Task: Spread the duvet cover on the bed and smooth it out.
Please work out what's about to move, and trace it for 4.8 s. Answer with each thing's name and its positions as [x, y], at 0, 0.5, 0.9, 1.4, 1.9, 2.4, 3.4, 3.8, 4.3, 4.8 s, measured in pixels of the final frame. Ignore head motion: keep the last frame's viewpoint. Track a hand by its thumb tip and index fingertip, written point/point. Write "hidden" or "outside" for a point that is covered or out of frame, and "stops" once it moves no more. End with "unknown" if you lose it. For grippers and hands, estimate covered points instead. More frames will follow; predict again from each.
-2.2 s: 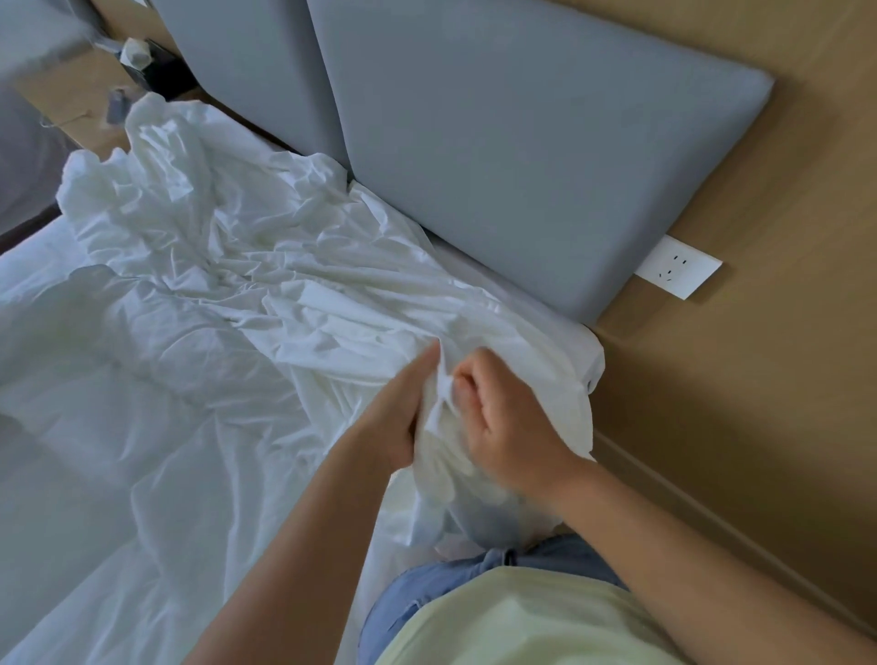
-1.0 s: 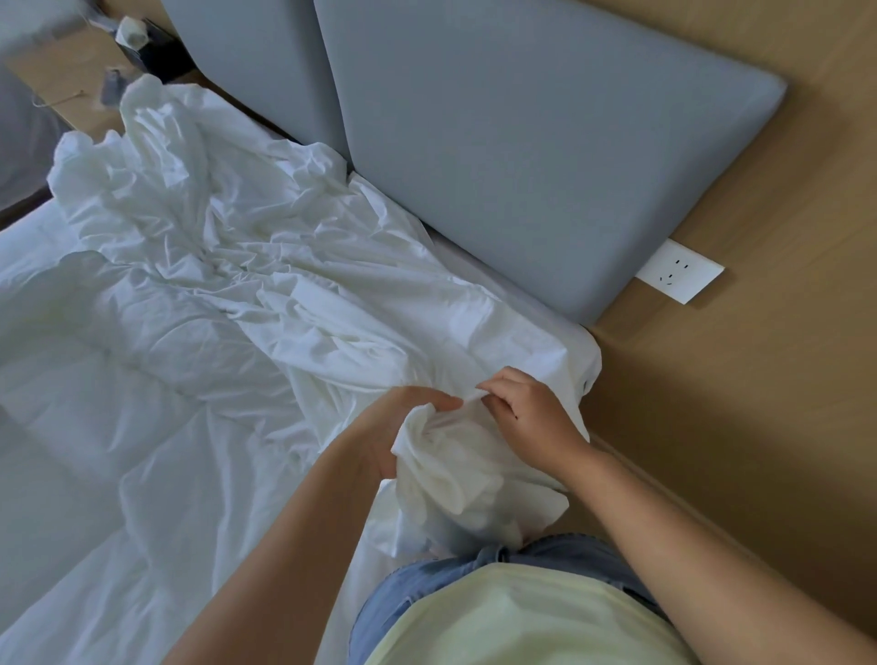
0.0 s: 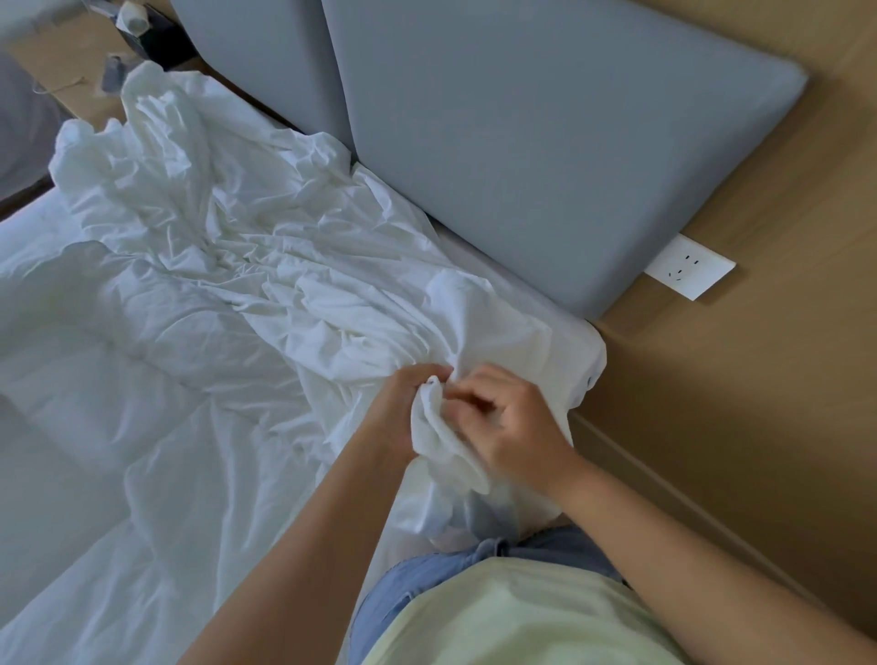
white duvet cover: [329, 288] [341, 290] [337, 294] [342, 286] [335, 284] [337, 279] [336, 294] [329, 288] [349, 278] [346, 283]
left hand: [451, 384]/[443, 393] [455, 394]/[480, 389] [446, 324]/[500, 360] [446, 370]/[457, 385] [446, 382]/[450, 391] [417, 317]/[429, 379] [457, 437]/[458, 443] [404, 398]/[426, 379] [473, 370]/[481, 400] [452, 423]/[453, 415]
right hand: [449, 399]/[442, 409] [466, 392]/[450, 376] [462, 354]/[467, 369] [441, 389]/[432, 388] [465, 375]/[470, 393] [388, 392]/[396, 411] [433, 336]/[451, 360] [405, 367]/[407, 353] [451, 435]/[438, 430] [465, 400]/[474, 380]

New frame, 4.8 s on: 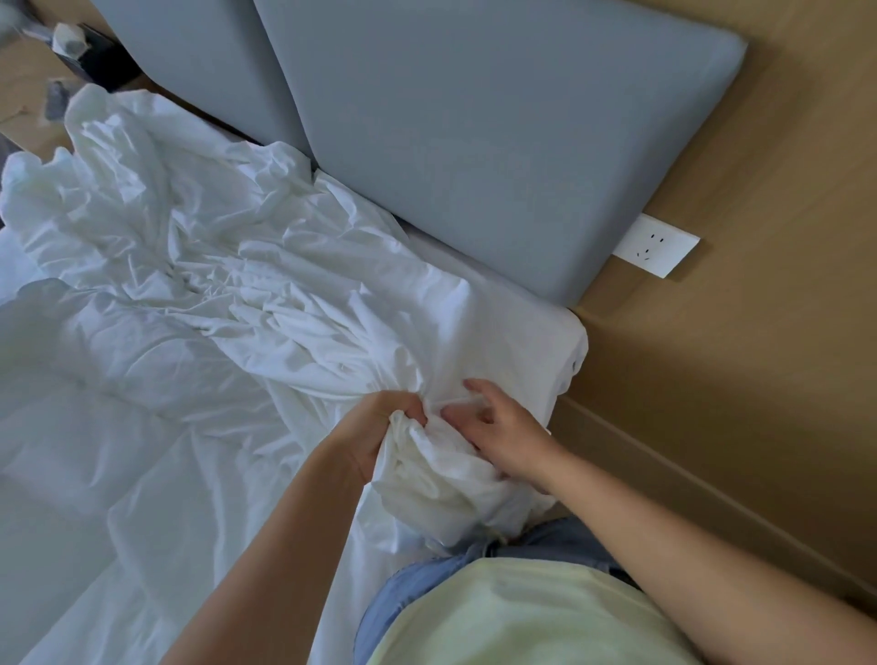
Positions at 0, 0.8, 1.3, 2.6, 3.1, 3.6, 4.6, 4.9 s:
white duvet cover: [302, 302] [283, 297] [290, 296] [294, 286] [300, 292] [318, 321] [337, 331] [344, 329]
left hand: [425, 435]/[425, 426] [420, 410]/[410, 417] [416, 427]/[431, 424] [424, 391]/[416, 411] [438, 401]/[449, 402] [510, 391]/[469, 397] [430, 394]/[423, 389] [440, 382]/[437, 393]
right hand: [438, 408]/[449, 384] [392, 426]/[412, 444] [438, 400]/[457, 422] [394, 417]/[399, 430] [456, 374]/[465, 386] [434, 391]/[440, 378] [450, 361]/[440, 353] [452, 360]/[446, 350]

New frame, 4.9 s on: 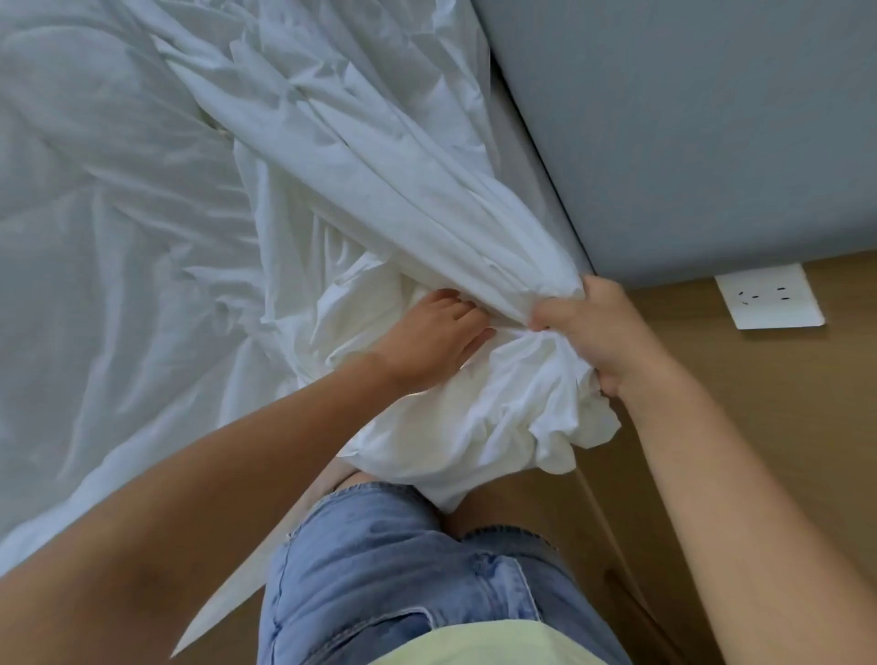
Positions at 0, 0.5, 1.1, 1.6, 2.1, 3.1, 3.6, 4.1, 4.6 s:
white duvet cover: [404, 192] [394, 202] [397, 173] [434, 102] [543, 53] [495, 66] [548, 64] [518, 69] [534, 39]
left hand: [490, 330]/[471, 334] [481, 352]/[484, 358] [567, 281]/[554, 324] [587, 284]/[591, 311] [539, 265]/[575, 291] [550, 306]/[563, 305] [598, 284]/[580, 309] [557, 323]/[556, 326] [635, 241]/[635, 249]
right hand: [530, 320]/[523, 298] [518, 324]/[517, 302] [466, 332]/[495, 307] [518, 335]/[514, 294] [578, 238]/[564, 263] [553, 308]/[536, 297] [639, 277]/[628, 303] [540, 390]/[535, 398] [665, 237]/[645, 268]

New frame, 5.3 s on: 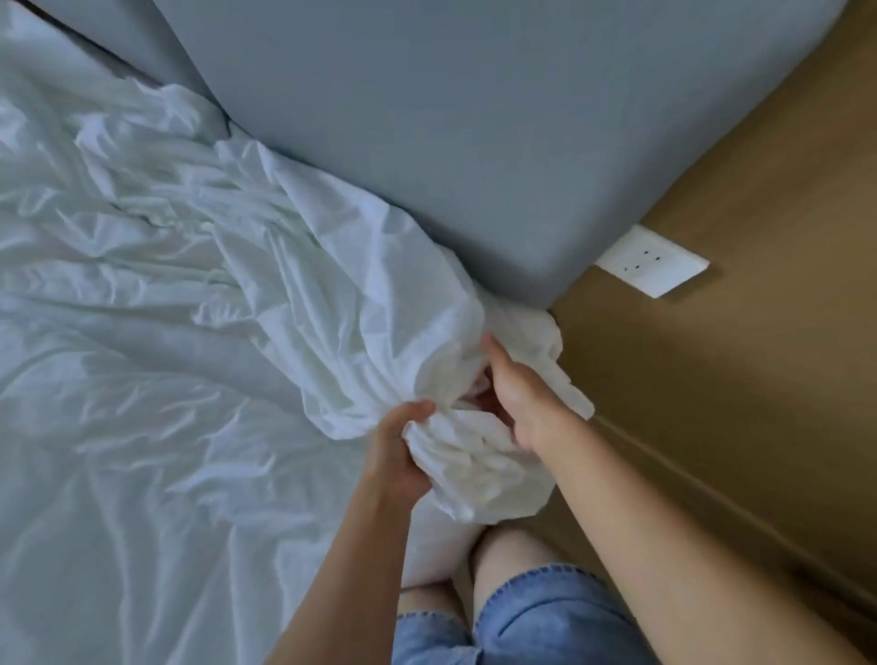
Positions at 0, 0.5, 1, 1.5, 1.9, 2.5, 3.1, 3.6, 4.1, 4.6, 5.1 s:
white duvet cover: [336, 281] [378, 304] [399, 307] [354, 298] [352, 296] [350, 289] [351, 290] [362, 291] [367, 288] [368, 290] [362, 298]
left hand: [454, 411]/[481, 403] [466, 414]/[477, 410] [467, 402]/[486, 400] [407, 354]/[449, 363] [438, 370]/[455, 397] [440, 396]/[449, 396] [440, 359]/[460, 361] [465, 360]/[491, 360] [471, 368]/[488, 377] [469, 375]/[484, 373] [453, 392]/[454, 400]
right hand: [477, 328]/[453, 363] [522, 412]/[534, 457] [487, 365]/[503, 398] [448, 364]/[450, 381] [422, 383]/[405, 405] [455, 341]/[463, 368] [427, 366]/[393, 352] [486, 358]/[490, 336] [490, 373]/[492, 391] [482, 336]/[493, 333] [441, 396]/[436, 400]

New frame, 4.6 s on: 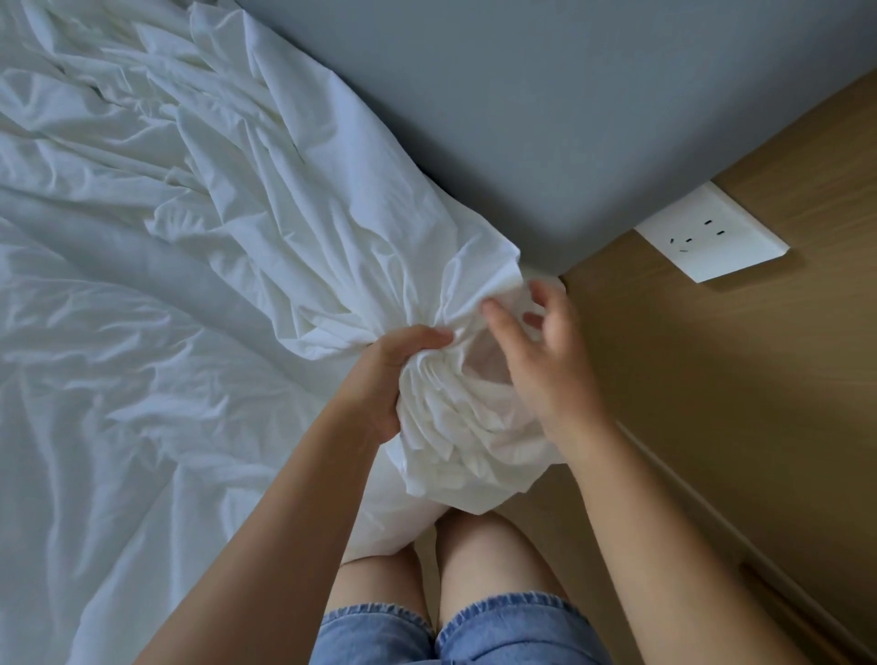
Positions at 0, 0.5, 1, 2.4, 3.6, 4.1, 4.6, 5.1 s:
white duvet cover: [343, 219] [332, 229] [334, 238] [339, 229] [360, 267] [353, 276] [403, 320] [422, 342]
left hand: [455, 346]/[475, 344] [433, 363]/[433, 374] [434, 350]/[448, 339] [447, 336]/[461, 329] [445, 375]/[441, 373] [408, 318]/[476, 339] [435, 398]/[458, 382] [419, 469]/[397, 422]
right hand: [479, 301]/[493, 297] [415, 369]/[412, 369] [511, 326]/[500, 313] [561, 274]/[487, 297] [548, 376]/[557, 319] [404, 445]/[426, 335] [470, 427]/[455, 380] [485, 420]/[461, 375]

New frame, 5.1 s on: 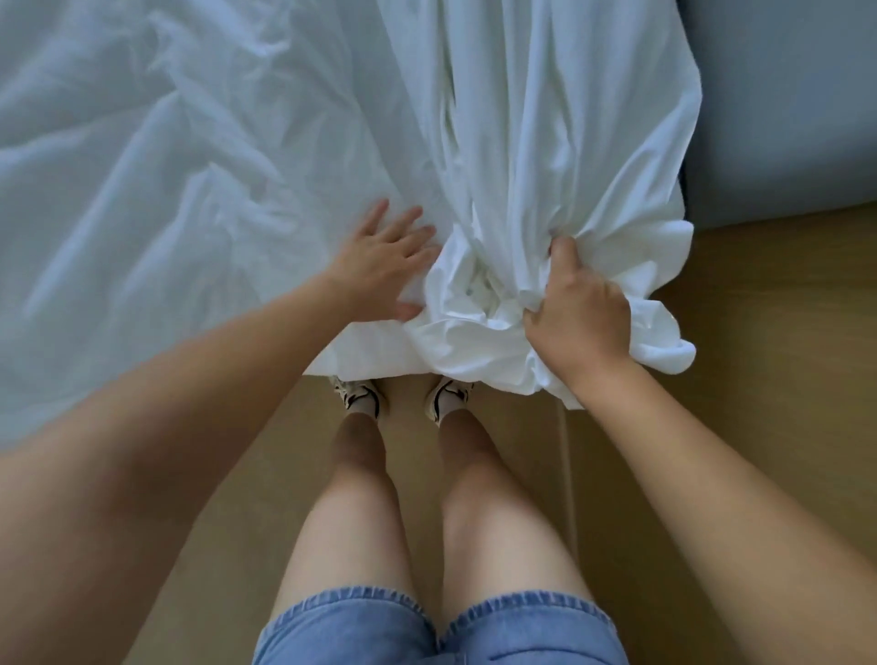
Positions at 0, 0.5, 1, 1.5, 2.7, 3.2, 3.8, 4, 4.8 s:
white duvet cover: [548, 165] [504, 56] outside outside outside outside outside outside outside
white quilted duvet: [171, 192] outside outside outside stops
left hand: [418, 306]/[429, 247] outside [289, 189]/[251, 107] [272, 138]/[207, 121] [454, 81]/[504, 160] [427, 107]/[450, 129] [388, 133]/[418, 134] [385, 125]/[414, 128] [267, 101]/[282, 85]
right hand: [536, 298]/[553, 234] [424, 239]/[457, 194] [338, 153]/[373, 107] [289, 97]/[355, 50] [430, 134]/[515, 95] [489, 120]/[501, 91] [415, 158]/[416, 170] [419, 149]/[422, 168] [413, 131]/[428, 174]

